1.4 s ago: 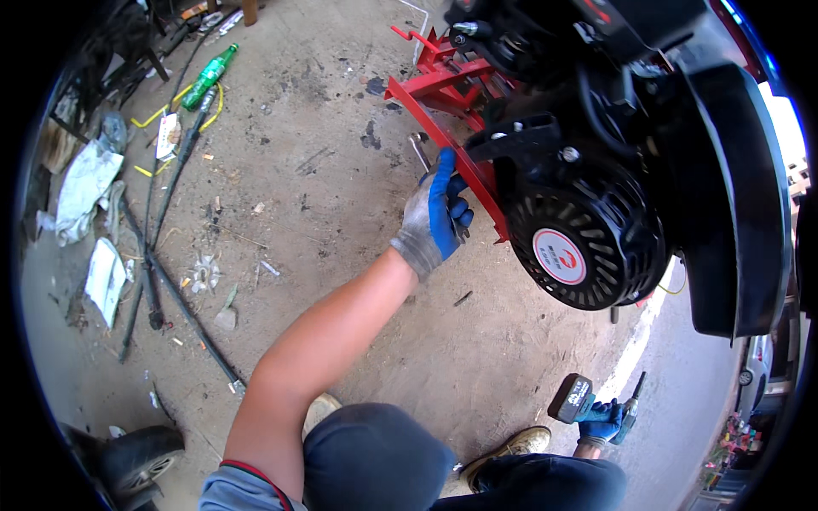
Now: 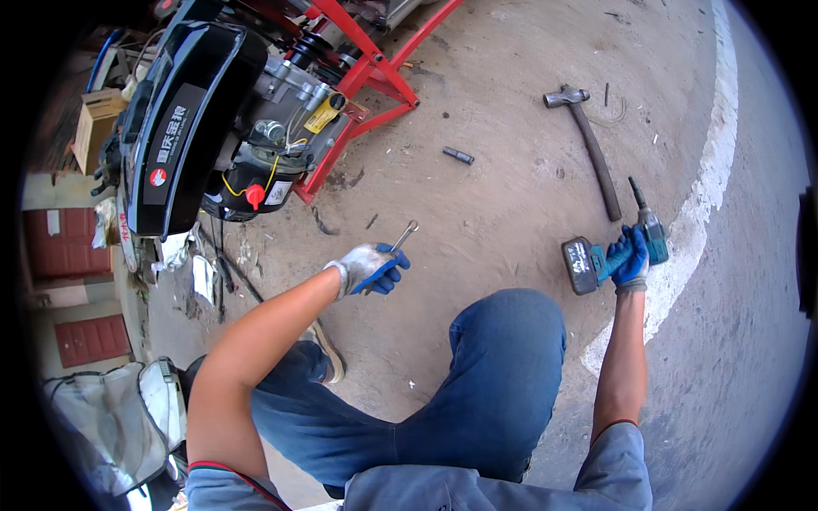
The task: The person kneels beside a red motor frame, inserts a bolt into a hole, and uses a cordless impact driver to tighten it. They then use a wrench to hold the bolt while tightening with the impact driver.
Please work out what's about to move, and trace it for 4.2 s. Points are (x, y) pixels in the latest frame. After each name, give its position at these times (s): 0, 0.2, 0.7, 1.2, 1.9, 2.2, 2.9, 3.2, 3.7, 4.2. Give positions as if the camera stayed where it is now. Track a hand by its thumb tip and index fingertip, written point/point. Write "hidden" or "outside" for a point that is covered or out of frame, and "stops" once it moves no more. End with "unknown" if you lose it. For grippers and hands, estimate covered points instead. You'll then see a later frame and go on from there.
silver combination wrench: (395, 248) (440, 211) (518, 133) stops
teal cordless impact driver: (620, 253) (582, 224) (579, 194) (575, 180) stops
left hand: (399, 256)/(405, 266) (449, 223)/(454, 225) (529, 165)/(512, 156) (351, 218)/(381, 200) (154, 40)/(168, 35) (211, 31)/(225, 50) (204, 33)/(219, 51) (204, 37)/(217, 54) (194, 38)/(208, 47) (146, 308)/(154, 322)
right hand: (635, 230)/(627, 229) (591, 193)/(582, 194) (583, 183)/(582, 182) (411, 266)/(411, 261) (277, 237)/(286, 235) (284, 221)/(282, 210) (250, 181)/(243, 176) (240, 191)/(249, 195) (268, 208)/(290, 223) (330, 206)/(339, 259)

